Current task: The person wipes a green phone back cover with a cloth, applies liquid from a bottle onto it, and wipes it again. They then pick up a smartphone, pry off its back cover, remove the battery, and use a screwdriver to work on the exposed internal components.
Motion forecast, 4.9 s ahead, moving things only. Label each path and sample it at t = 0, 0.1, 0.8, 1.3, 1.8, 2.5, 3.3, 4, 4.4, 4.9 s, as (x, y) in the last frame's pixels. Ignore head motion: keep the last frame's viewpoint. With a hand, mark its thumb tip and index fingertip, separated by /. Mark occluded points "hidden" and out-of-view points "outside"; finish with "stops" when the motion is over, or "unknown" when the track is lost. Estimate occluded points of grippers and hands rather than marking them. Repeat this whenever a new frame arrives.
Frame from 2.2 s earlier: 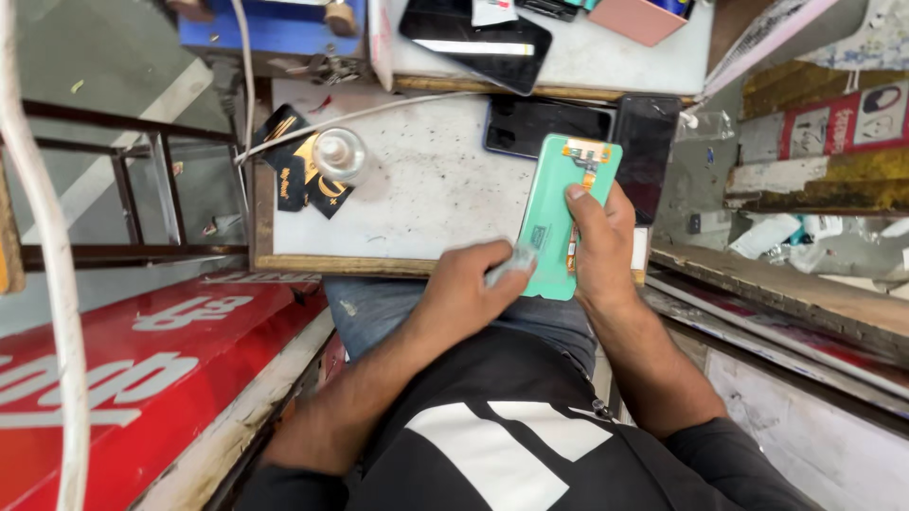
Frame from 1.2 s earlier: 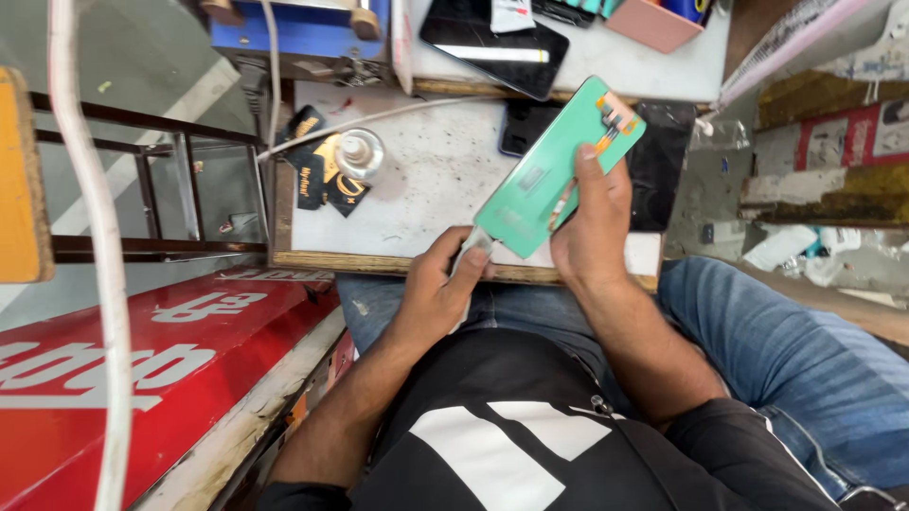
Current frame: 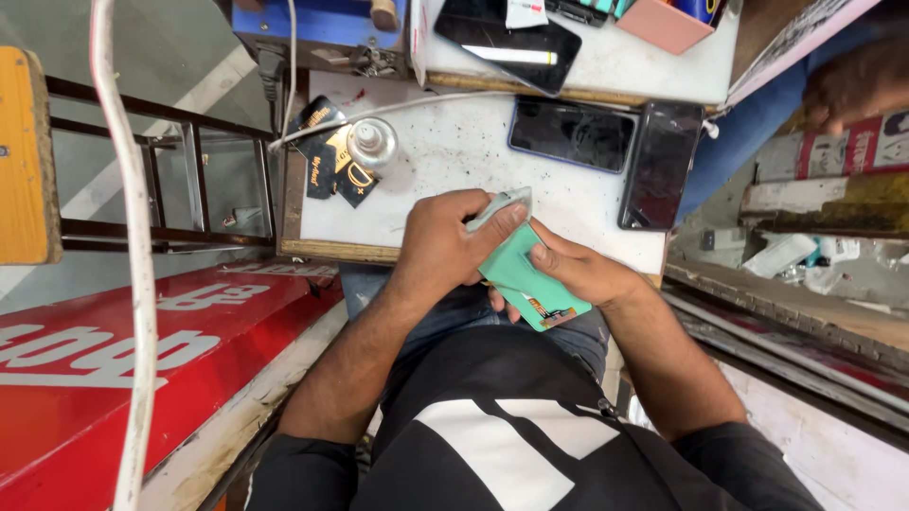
green phone panel with orange flex cable: (528, 274) (532, 266) (541, 231) (527, 250) (532, 250) (540, 257) (533, 268) (530, 273) stops
small grey cleaning cloth: (500, 207) (495, 201) (500, 251) (492, 199) (496, 198) (503, 246) (484, 266) (482, 272) (478, 279) (482, 271)
left hand: (506, 218)/(495, 237) (512, 207)/(501, 231) (517, 244)/(513, 243) (506, 204)/(488, 217) (509, 209)/(487, 228) (522, 244)/(521, 234) (496, 234)/(501, 247) (494, 239)/(496, 253) (493, 247)/(498, 255) (499, 227)/(493, 252)
right hand: (532, 246)/(482, 223) (549, 246)/(493, 210) (557, 206)/(539, 188) (542, 222)/(522, 208) (550, 232)/(532, 212) (559, 234)/(539, 218) (548, 259)/(538, 238) (545, 264)/(536, 247) stops

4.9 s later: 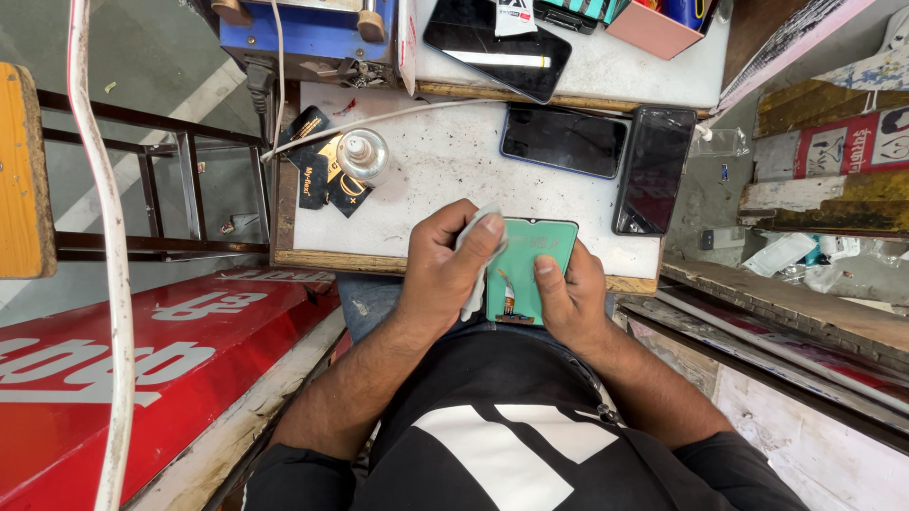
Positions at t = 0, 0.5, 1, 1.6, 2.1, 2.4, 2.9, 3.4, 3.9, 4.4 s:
green phone panel with orange flex cable: (528, 270) (531, 266) (512, 279) (528, 283) (520, 282) (524, 281) (523, 265) (523, 253) (525, 252) (516, 262)
small grey cleaning cloth: (480, 267) (497, 252) (497, 232) (487, 254) (487, 271) (480, 284) (479, 247) (488, 234) (493, 274) (491, 243)
left hand: (495, 220)/(491, 246) (525, 245)/(509, 234) (526, 236)/(494, 235) (509, 222)/(489, 248) (528, 217)/(495, 242) (537, 227)/(515, 225) (500, 214)/(470, 179) (521, 214)/(485, 175) (526, 247)/(507, 211) (518, 240)/(495, 197)
right hand: (543, 260)/(531, 244) (549, 246)/(527, 231) (523, 255)/(505, 238) (531, 254)/(510, 252) (525, 271)/(509, 244) (518, 282)/(510, 250) (530, 250)/(516, 225) (558, 225)/(523, 212) (557, 225)/(521, 216) (549, 231)/(514, 226)

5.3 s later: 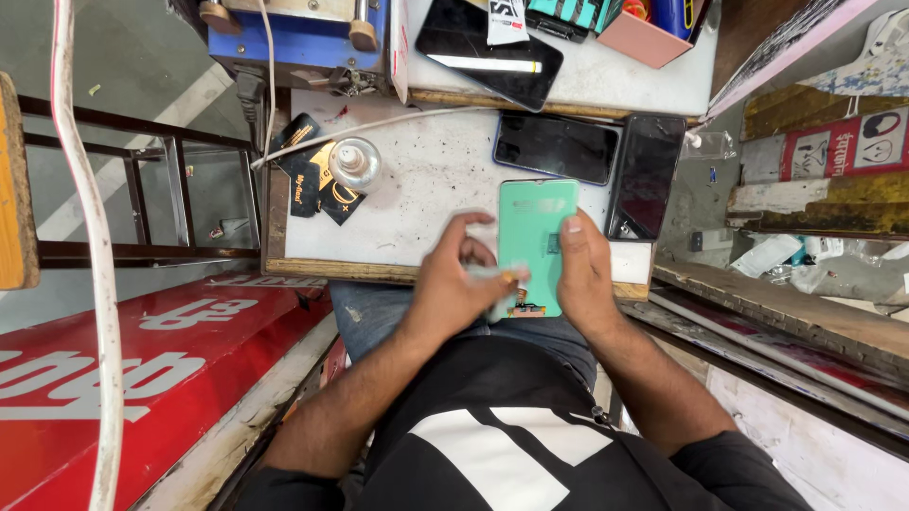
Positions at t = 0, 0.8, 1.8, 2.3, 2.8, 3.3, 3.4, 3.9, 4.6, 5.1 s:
green phone panel with orange flex cable: (535, 247) (557, 221) (556, 217) (579, 201) (588, 201) (589, 199) (584, 204) (551, 203) (549, 198) (555, 192)
small grey cleaning cloth: (496, 291) (501, 292) (335, 212) (330, 133) (333, 133) (333, 126) (302, 123) (453, 250) (527, 231) (530, 229)
left hand: (523, 279)/(493, 219) (529, 288)/(512, 275) (303, 201)/(302, 181) (340, 136)/(336, 116) (334, 137)/(333, 121) (326, 132)/(328, 116) (308, 123)/(306, 105) (477, 254)/(460, 254) (513, 269)/(529, 240) (515, 266)/(528, 237)
right hand: (573, 223)/(536, 217) (597, 188)/(560, 191) (549, 247)/(547, 202) (576, 240)/(546, 210) (560, 240)/(545, 216) (546, 255)/(540, 224) (543, 260)/(540, 225) (531, 289)/(526, 218) (538, 283)/(527, 214) (543, 281)/(518, 204)

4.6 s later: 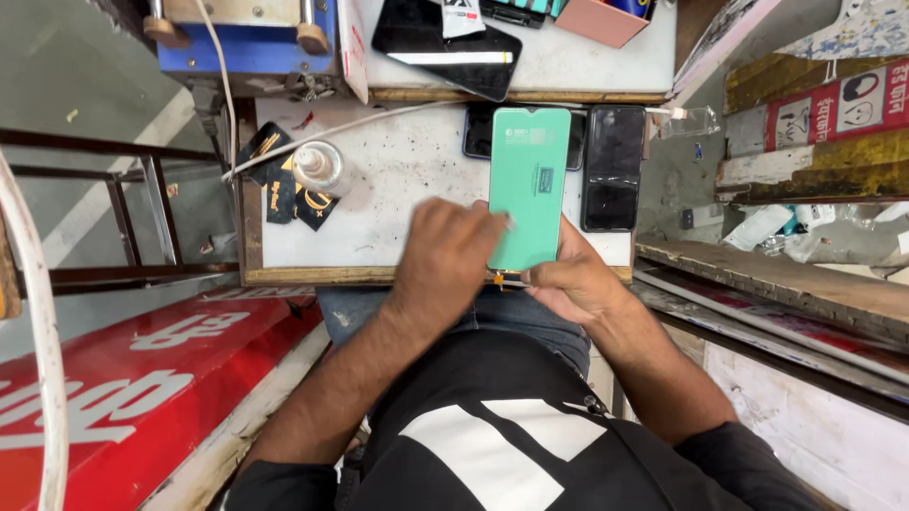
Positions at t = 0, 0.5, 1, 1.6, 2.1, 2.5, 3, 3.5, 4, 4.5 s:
green phone panel with orange flex cable: (527, 187) (533, 181) (530, 179) (538, 179) (520, 186) (508, 195) (503, 203) (510, 217) (520, 218) (524, 219)
small grey cleaning cloth: (506, 223) (509, 221) (433, 220) (494, 234) (420, 258) (535, 218) (517, 205) (523, 144) (534, 141) (499, 149)
left hand: (495, 262)/(508, 232) (496, 259)/(507, 229) (494, 258)/(502, 233) (484, 252)/(493, 234) (521, 257)/(532, 226) (517, 245)/(525, 220) (505, 236)/(514, 208) (507, 172)/(516, 149) (520, 168)/(527, 145) (490, 173)/(490, 149)
right hand: (523, 275)/(507, 206) (528, 273)/(497, 196) (529, 276)/(500, 194) (522, 269)/(500, 188) (529, 288)/(504, 213) (525, 290)/(493, 218) (526, 290)/(491, 224) (542, 301)/(500, 213) (555, 298)/(515, 201) (555, 292)/(516, 188)

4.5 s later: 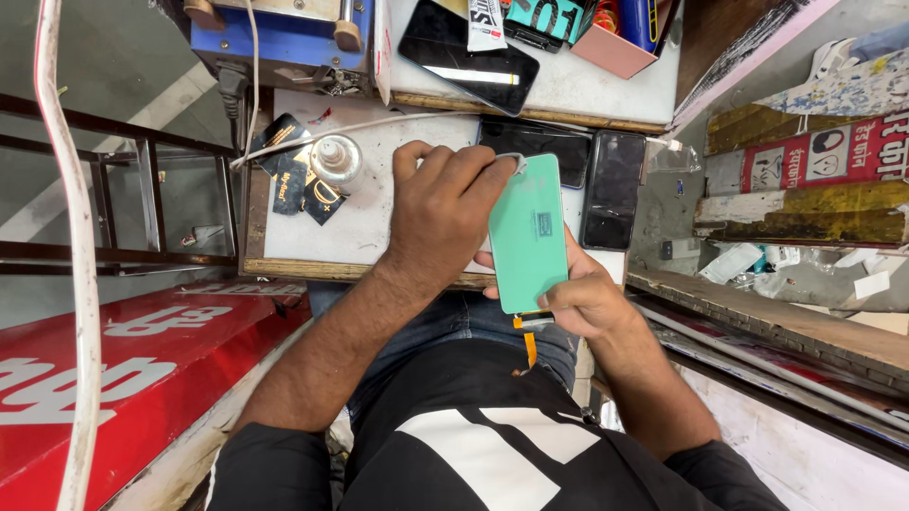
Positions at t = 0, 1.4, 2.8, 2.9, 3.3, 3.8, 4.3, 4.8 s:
green phone panel with orange flex cable: (527, 233) (534, 207) (454, 216) stops
small grey cleaning cloth: (513, 162) (539, 293) (496, 214) (452, 192) (508, 223) (409, 181) (476, 241) (454, 303)
left hand: (502, 185)/(505, 161) (515, 298)/(529, 290) (489, 227)/(497, 203) (449, 203)/(457, 180) (501, 231)/(507, 208) (409, 190)/(409, 169) (470, 258)/(478, 231) (445, 296)/(456, 286)
right hand: (552, 306)/(521, 203) (548, 246)/(524, 180) (513, 262)/(516, 245) (514, 263)/(513, 249) (514, 259)/(514, 246) (517, 259)/(511, 246) (519, 258)/(513, 245) (500, 291)/(497, 268)

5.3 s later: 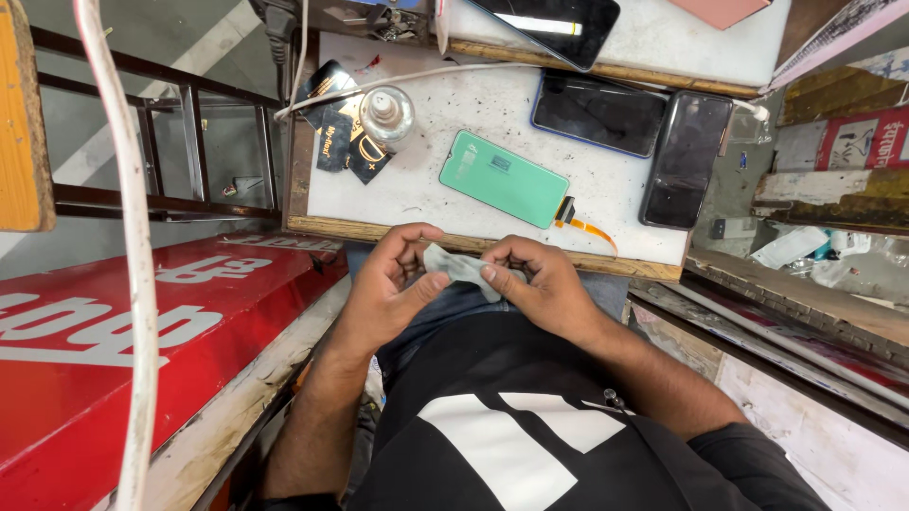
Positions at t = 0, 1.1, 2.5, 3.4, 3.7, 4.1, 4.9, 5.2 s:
small grey cleaning cloth: (460, 268) (449, 308) (355, 92) (345, 91) (348, 87) (343, 94) (454, 277) (444, 230)
left hand: (437, 278)/(434, 238) (440, 306)/(441, 294) (322, 69)/(351, 51) (314, 62)/(340, 39) (320, 60)/(345, 41) (306, 65)/(328, 42) (443, 286)/(455, 270) (463, 232)/(453, 218)
right hand: (486, 275)/(484, 271) (453, 304)/(452, 287) (376, 150)/(358, 85) (379, 145)/(360, 84) (373, 139)/(353, 77) (381, 144)/(362, 75) (471, 286)/(463, 286) (514, 251)/(509, 242)

